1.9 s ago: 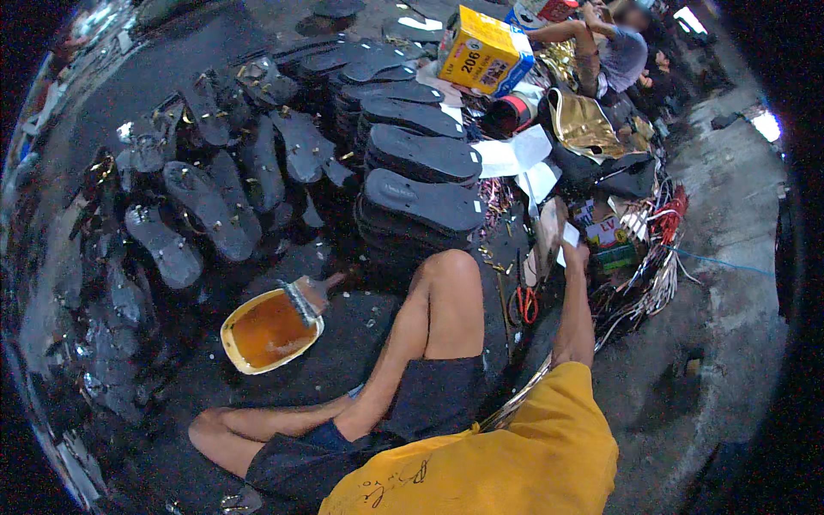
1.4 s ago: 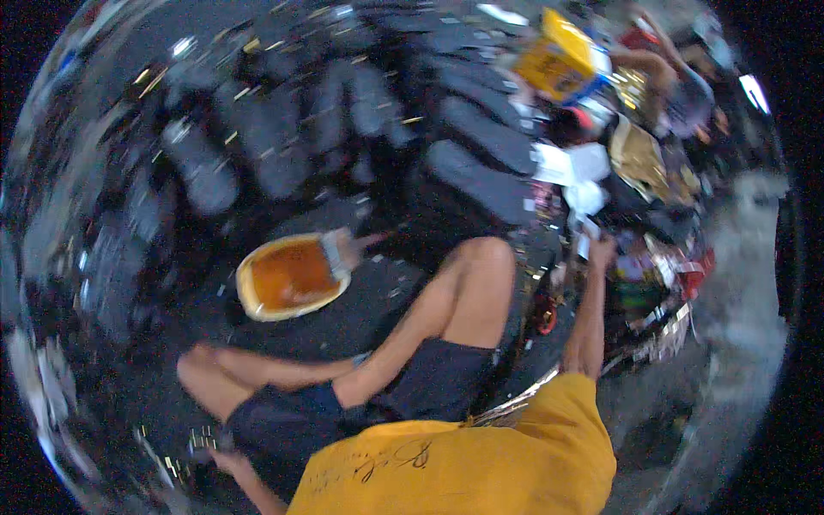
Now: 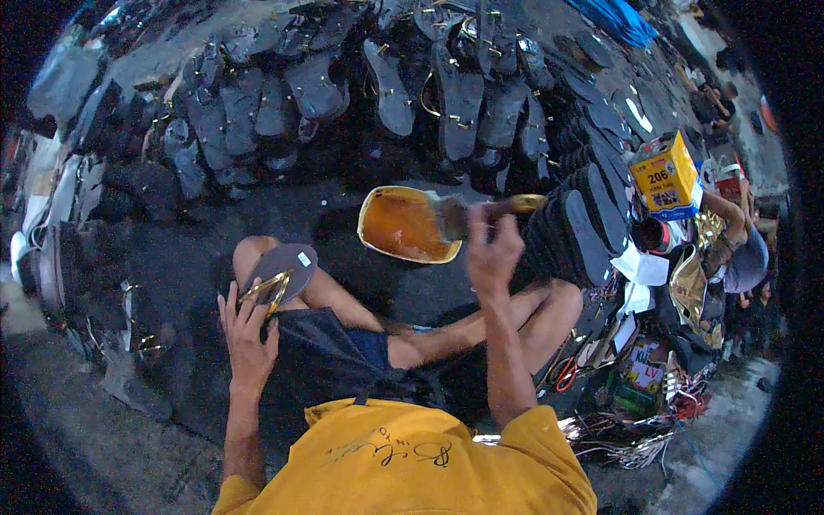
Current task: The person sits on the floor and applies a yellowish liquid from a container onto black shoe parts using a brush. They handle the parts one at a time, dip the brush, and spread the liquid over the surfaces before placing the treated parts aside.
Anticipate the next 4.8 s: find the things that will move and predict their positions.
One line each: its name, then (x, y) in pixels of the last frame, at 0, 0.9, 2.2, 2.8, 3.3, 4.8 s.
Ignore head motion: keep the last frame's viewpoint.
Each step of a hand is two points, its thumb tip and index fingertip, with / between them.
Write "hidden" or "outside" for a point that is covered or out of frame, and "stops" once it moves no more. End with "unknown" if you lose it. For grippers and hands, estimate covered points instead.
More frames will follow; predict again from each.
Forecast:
wide brush with yellow-tipped handle: (474, 214) (449, 218) (481, 292) (521, 259) (512, 229) (434, 182)
black sandal with gold straps: (277, 278) (369, 231) (226, 124) (239, 34) hidden hidden
black sandal with gold straps: (154, 342) (154, 342) (154, 342) (154, 342) (138, 353) (363, 268)
left hand: (268, 324)/(270, 300) (350, 260)/(374, 232) (282, 199)/(207, 155) (216, 46)/(230, 47) (152, 329)/(142, 338) (332, 283)/(351, 254)
right hand: (472, 213)/(481, 213) (412, 229)/(432, 217) (444, 298)/(464, 272) (519, 268)/(537, 245) (524, 248)/(540, 234) (405, 196)/(418, 185)

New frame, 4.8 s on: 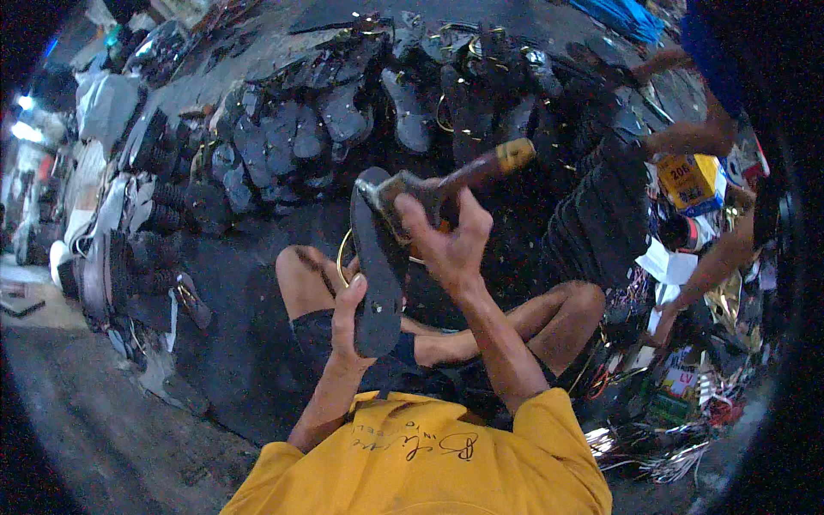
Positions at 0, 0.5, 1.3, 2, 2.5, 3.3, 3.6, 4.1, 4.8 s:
wide brush with yellow-tipped handle: (440, 189) (462, 196) (467, 216) (520, 262) (545, 255) (527, 232) (492, 275) (449, 186) (445, 253)
black sandal with gold straps: (377, 261) (377, 261) (362, 202) (281, 16) (421, 26) stops
black sandal with gold straps: (193, 299) (193, 299) (193, 299) (193, 299) (193, 299) (208, 273) (299, 276) (392, 263) (359, 208)
left hand: (356, 281)/(376, 259) (362, 280)/(382, 258) (352, 238)/(361, 214) (260, 35)/(278, 29) (397, 95)/(401, 86) (221, 305)/(198, 302) (303, 321)/(299, 293) (368, 278)/(387, 263) (330, 244)/(371, 222)
right hand: (414, 203)/(427, 193) (432, 205)/(448, 199) (431, 221)/(444, 214) (506, 259)/(518, 264) (544, 246)/(546, 254) (522, 228)/(529, 231) (491, 271)/(498, 272) (427, 199)/(439, 191) (403, 266)/(422, 249)

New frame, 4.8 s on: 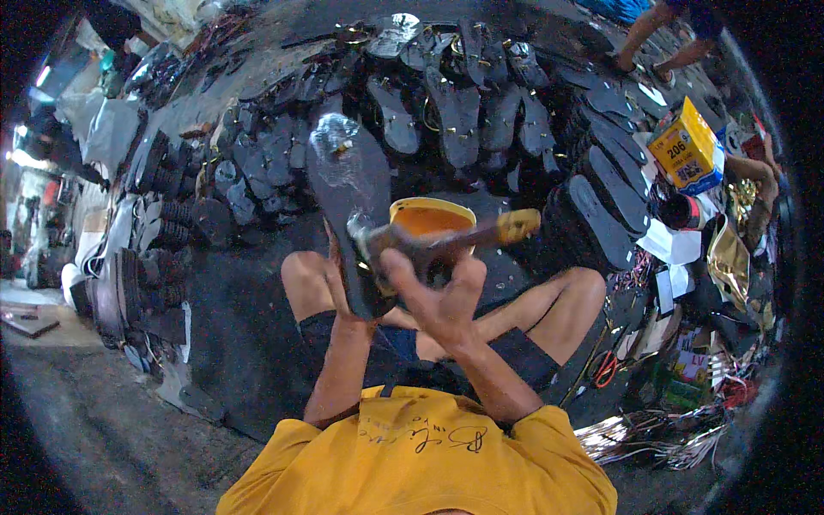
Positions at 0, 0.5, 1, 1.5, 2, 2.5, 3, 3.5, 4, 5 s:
wide brush with yellow-tipped handle: (431, 245) (442, 230) (566, 255) (565, 255) (508, 224) (490, 227) (537, 223) (467, 170) (435, 236) (511, 229)
black sandal with gold straps: (352, 210) (356, 194) (364, 16) (398, 38) stops
black sandal with gold straps: (196, 395) (196, 395) hidden hidden hidden (221, 351) (332, 246) (394, 255) (360, 209) (137, 177)
left hand: (328, 246)/(365, 222) (338, 229)/(373, 205) (339, 17)/(361, 17) (431, 114)/(427, 101) (214, 395)/(202, 397) (235, 360)/(215, 344) (339, 290)/(338, 274) (374, 292)/(391, 265) (346, 249)/(367, 228) (136, 221)/(151, 197)
right hand: (392, 259)/(410, 243) (405, 243)/(426, 221) (555, 251)/(573, 261) (559, 255)/(584, 261) (519, 234)/(539, 222) (487, 225)/(497, 223) (535, 224)/(546, 218) (452, 170)/(460, 168) (396, 244)/(416, 233) (496, 234)/(504, 228)

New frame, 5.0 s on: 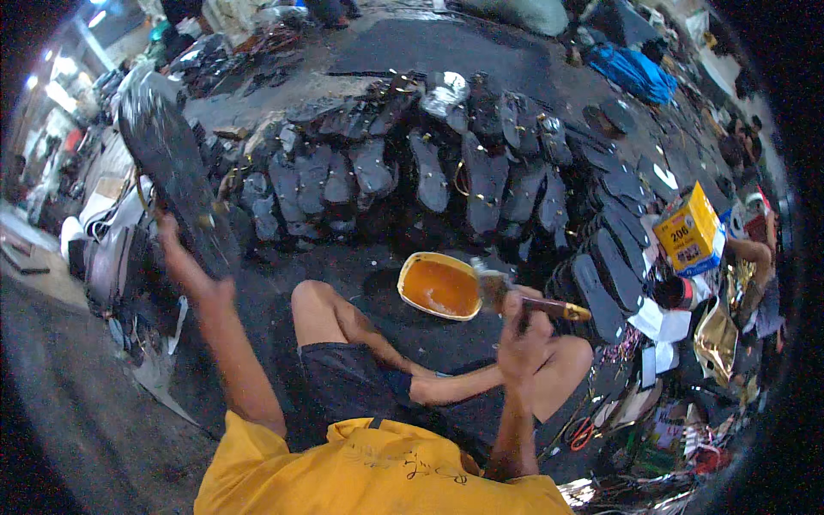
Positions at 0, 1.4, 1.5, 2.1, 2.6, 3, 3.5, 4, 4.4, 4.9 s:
wide brush with yellow-tipped handle: (518, 297) (660, 374) (655, 381) (622, 404) (590, 408) (568, 391) (552, 420) (564, 443) (630, 461) (733, 378)
plastic glue tub: (440, 286) (440, 286) (440, 286) (439, 283) (492, 218) (603, 145) (641, 142) (661, 168) (686, 175) (676, 237)
left hand: (173, 210)/(191, 192) (340, 257)/(346, 252) (357, 260)/(363, 256) (397, 284)/(401, 281) (424, 216)/(432, 215) (582, 151)/(567, 152) (624, 137)/(612, 138) (630, 165)/(626, 170) (658, 199)/(651, 199) (662, 281)/(643, 276)
right hand: (504, 300)/(512, 296) (661, 379)/(664, 373) (659, 379)/(660, 373) (616, 397)/(610, 405) (576, 406)/(575, 412) (568, 392)/(577, 401) (541, 418)/(558, 424) (556, 441)/(560, 449) (629, 451)/(629, 460) (730, 379)/(725, 382)

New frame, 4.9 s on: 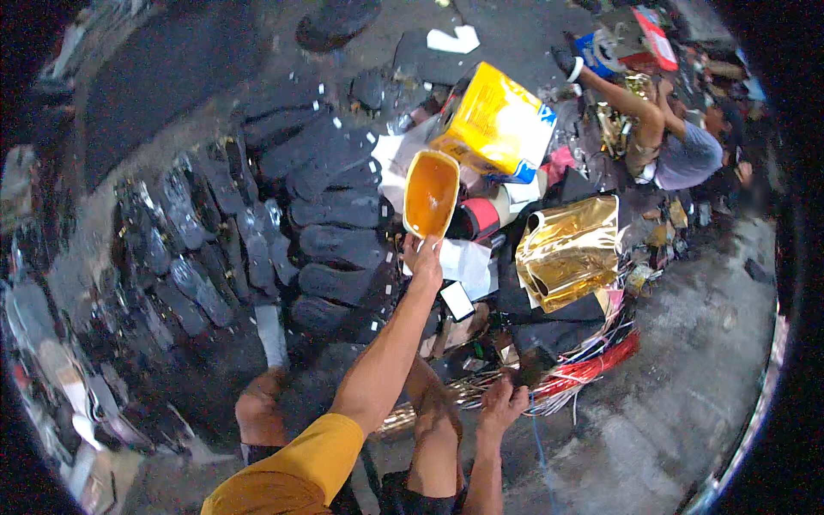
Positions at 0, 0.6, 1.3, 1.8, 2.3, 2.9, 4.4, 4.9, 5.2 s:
wide brush with yellow-tipped handle: (521, 376) (476, 154) (426, 65) outside (553, 195) (441, 219) (555, 147) (535, 146) (535, 146)
plastic glue tub: (431, 196) (419, 182) stops
glue-stained dark board: (386, 93) (386, 93) (391, 87) outside (459, 207) (420, 177) (497, 130) (487, 131) (487, 131)
small dark rubber scraper piece: (368, 89) (368, 89) (368, 89) outside (214, 226) (222, 385) (215, 349) (363, 252) (530, 223)
left hand: (435, 236)/(415, 228) (427, 220)/(411, 212) (298, 332)/(306, 327) (250, 106)/(207, 80) (206, 229)/(212, 190) (243, 387)/(240, 379) (234, 361)/(230, 353) (350, 236)/(356, 228) (390, 240)/(396, 238)
right hand: (511, 381)/(507, 379) (452, 180)/(445, 170) (408, 83)/(426, 79) (421, 10)/outside (509, 220)/(511, 177) (460, 223)/(448, 197) (543, 161)/(563, 154) (410, 251)/(404, 237) (538, 250)/(541, 235)

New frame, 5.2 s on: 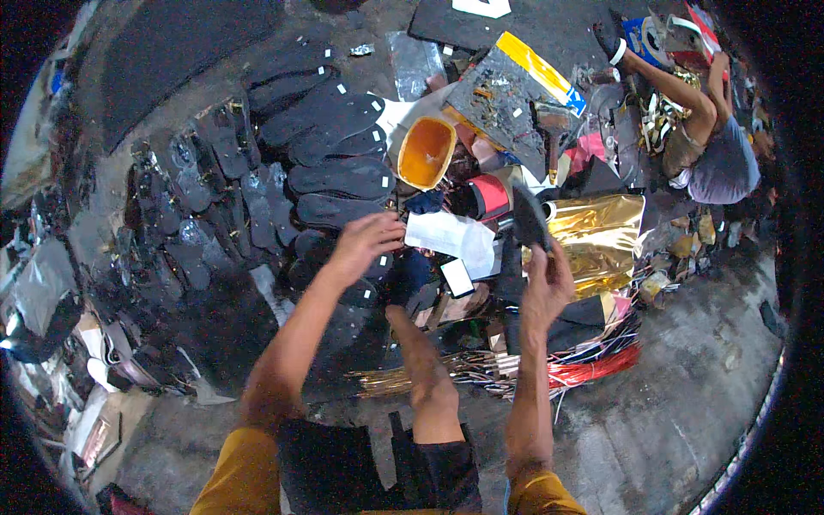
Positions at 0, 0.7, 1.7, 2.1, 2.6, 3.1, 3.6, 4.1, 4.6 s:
plastic glue tub: (426, 152) (433, 166) (34, 360) hidden hidden hidden hidden hidden hidden
small dark rubber scraper piece: (529, 216) (545, 325) (429, 312) (263, 180) outside (169, 117) (205, 85) (210, 84) (216, 107)
left hand: (378, 217)/(387, 213) (426, 211)/(419, 193) (56, 388)/(58, 364) unknown
right hand: (531, 249)/(538, 232) (562, 338)/(563, 334) (413, 316)/(449, 315) (241, 155)/(278, 155) outside (142, 90)/(153, 112) (190, 69)/(196, 88) (197, 70)/(202, 84) (202, 88)/(207, 102)

